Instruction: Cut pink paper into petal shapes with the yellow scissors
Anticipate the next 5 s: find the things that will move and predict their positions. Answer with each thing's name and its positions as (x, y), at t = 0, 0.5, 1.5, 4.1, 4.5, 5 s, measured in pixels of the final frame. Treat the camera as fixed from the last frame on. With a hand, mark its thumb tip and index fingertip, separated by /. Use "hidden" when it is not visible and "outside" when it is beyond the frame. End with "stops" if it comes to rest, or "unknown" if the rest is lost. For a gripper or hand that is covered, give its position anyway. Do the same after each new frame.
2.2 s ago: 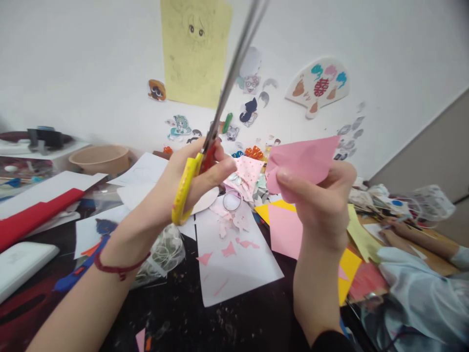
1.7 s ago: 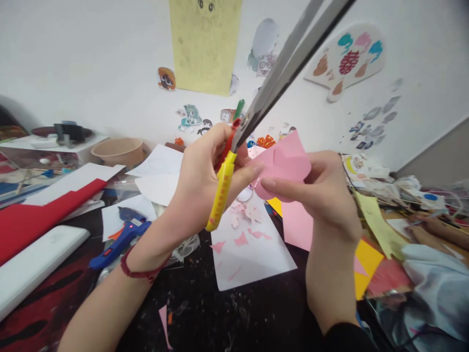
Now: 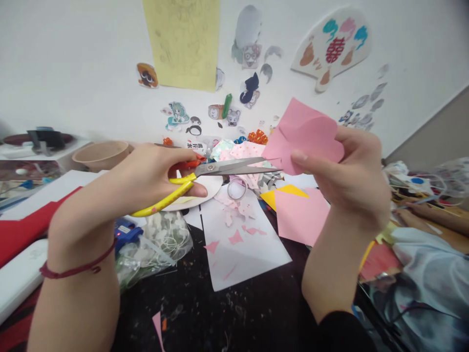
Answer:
yellow and red scissors: (207, 169) (209, 170) (213, 169) (215, 167) (194, 143) (213, 123)
pink paper piece with petal cutout: (304, 135) (306, 139) (316, 136) (338, 126) (334, 116) (274, 131)
left hand: (207, 190)/(192, 176) (205, 193)/(194, 180) (210, 191)/(187, 182) (210, 196)/(194, 175) (202, 168)/(189, 163) (261, 166)/(226, 166)
right hand: (292, 156)/(300, 158) (291, 161)/(303, 159) (301, 160)/(303, 157) (315, 153)/(334, 165) (313, 144)/(330, 152) (263, 158)/(269, 162)

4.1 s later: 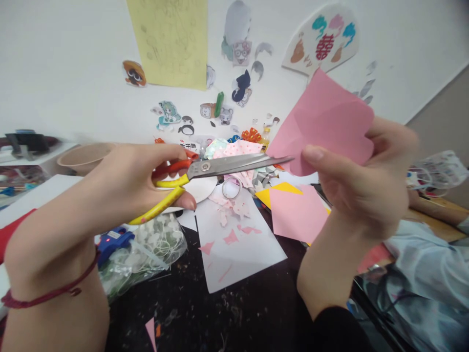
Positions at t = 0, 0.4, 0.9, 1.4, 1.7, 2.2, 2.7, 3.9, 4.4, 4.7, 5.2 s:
yellow and red scissors: (204, 167) (180, 144) (195, 122) (182, 127) (168, 129) (174, 122) (196, 128) (252, 163) (248, 159) (254, 163) (248, 158)
pink paper piece with petal cutout: (322, 122) (319, 113) (258, 129) (261, 128) (258, 127) (260, 126) (249, 136) (303, 117) (319, 111) (331, 111) (286, 120)
left hand: (198, 198)/(182, 176) (189, 169)/(176, 164) (247, 165)/(212, 167) (239, 159)/(206, 164) (234, 160)/(198, 165) (234, 157)/(201, 166) (237, 167)/(204, 166) (256, 179)/(228, 164) (255, 176)/(229, 168) (258, 180)/(231, 172) (256, 178)/(229, 168)
right hand: (301, 151)/(319, 162) (299, 141)/(315, 149) (249, 157)/(256, 162) (249, 150)/(258, 155) (246, 147)/(257, 155) (247, 144)/(253, 147) (235, 157)/(239, 160) (314, 111)/(311, 126) (330, 117)/(326, 126) (342, 117)/(342, 125) (297, 132)/(301, 139)

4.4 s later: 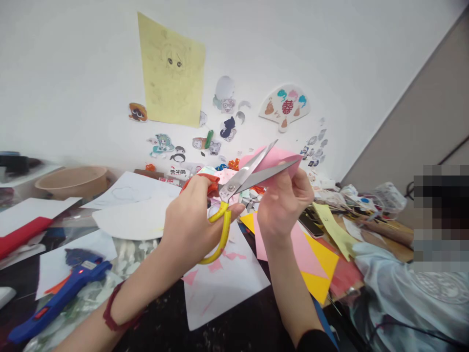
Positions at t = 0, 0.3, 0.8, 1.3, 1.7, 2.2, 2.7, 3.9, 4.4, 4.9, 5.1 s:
yellow and red scissors: (230, 189) (235, 192) (231, 188) (229, 185) (230, 185) (230, 187) (231, 187) (230, 187) (188, 156) (198, 170) (191, 167)
pink paper piece with petal cutout: (273, 161) (279, 162) (252, 166) (243, 169) (243, 170) (243, 170) (243, 170) (239, 168) (232, 189) (222, 210) (221, 202)
left hand: (236, 202)/(216, 195) (238, 205)/(217, 198) (236, 204)/(216, 196) (233, 203)/(215, 195) (234, 201)/(214, 195) (237, 202)/(215, 196) (237, 202)/(212, 204) (236, 203)/(201, 213) (198, 167)/(196, 185) (223, 200)/(201, 194) (214, 191)/(193, 190)
right hand: (278, 165)/(278, 170) (285, 166)/(287, 170) (259, 174)/(261, 178) (250, 177)/(252, 179) (250, 179)/(255, 179) (251, 181)/(257, 179) (252, 179)/(255, 183) (254, 176)/(256, 180) (236, 178)/(239, 181) (217, 204)/(224, 210) (216, 196)/(219, 197)

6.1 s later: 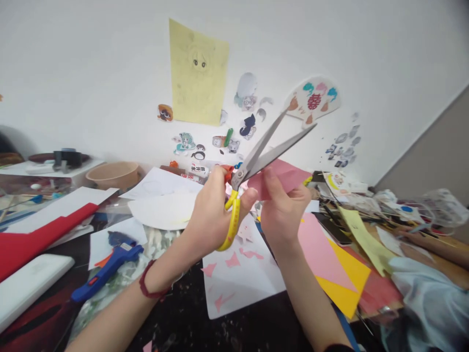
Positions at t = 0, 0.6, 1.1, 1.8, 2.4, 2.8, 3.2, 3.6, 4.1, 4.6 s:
yellow and red scissors: (239, 176) (254, 189) (252, 188) (251, 189) (252, 189) (253, 188) (239, 179) (240, 177) (244, 184) (246, 186)
pink paper piece with petal cutout: (282, 179) (302, 180) (292, 181) (288, 185) (293, 185) (302, 183) (299, 174) (286, 166) (282, 163) (278, 166)
left hand: (255, 188)/(236, 185) (264, 201)/(244, 204) (263, 199)/(244, 202) (265, 201)/(247, 201) (263, 199)/(245, 203) (263, 198)/(239, 206) (249, 185)/(224, 203) (250, 182)/(240, 192) (252, 190)/(238, 196) (252, 194)/(240, 198)
right hand: (267, 168)/(265, 175) (283, 169)/(282, 171) (272, 175)/(271, 171) (262, 178)/(255, 176) (265, 177)/(267, 173) (278, 175)/(283, 172) (280, 167)/(283, 178) (269, 161)/(270, 150) (266, 163)/(267, 156) (261, 162)/(261, 152)

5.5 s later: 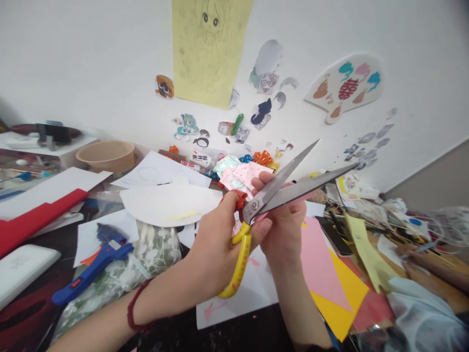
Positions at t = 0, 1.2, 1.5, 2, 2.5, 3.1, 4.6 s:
yellow and red scissors: (253, 207) (251, 203) (244, 195) (247, 199) (251, 201) (251, 202) (251, 207)
pink paper piece with petal cutout: (284, 198) (296, 198) (315, 197) (311, 199) (310, 202) (309, 203) (327, 206)
left hand: (268, 219)/(244, 221) (265, 215)/(241, 224) (253, 214)/(232, 207) (259, 219)/(227, 215) (259, 217)/(233, 215) (260, 220)/(232, 217) (262, 229)/(228, 219)
right hand: (270, 193)/(267, 179) (278, 189)/(271, 180) (291, 186)/(292, 175) (284, 190)/(292, 175) (283, 189)/(288, 171) (283, 188)/(287, 171) (301, 202)/(305, 187)

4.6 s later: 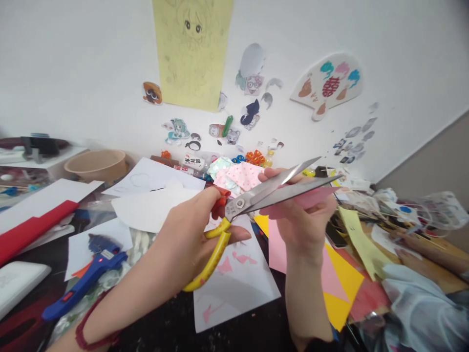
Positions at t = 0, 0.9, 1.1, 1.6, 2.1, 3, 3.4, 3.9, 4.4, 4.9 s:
yellow and red scissors: (238, 205) (230, 195) (234, 202) (237, 203) (237, 204) (239, 205) (238, 206) (236, 216) (234, 209) (233, 201)
pink paper piece with petal cutout: (300, 198) (301, 194) (300, 196) (299, 198) (301, 198) (303, 199) (306, 201) (311, 210) (305, 207) (250, 216)
left hand: (249, 226)/(216, 219) (237, 219)/(219, 209) (238, 222)/(218, 212) (239, 223)/(220, 212) (237, 225)/(220, 214) (244, 226)/(219, 215) (241, 229)/(217, 219) (229, 238)/(209, 226) unknown
right hand: (278, 197)/(281, 182) (275, 192)/(279, 187) (274, 198)/(279, 190) (270, 200)/(274, 207) (275, 202)/(277, 207) (276, 205)/(278, 211) (276, 208)/(281, 211) (277, 223)/(283, 212) (278, 214)/(282, 213) (232, 229)/(234, 224)

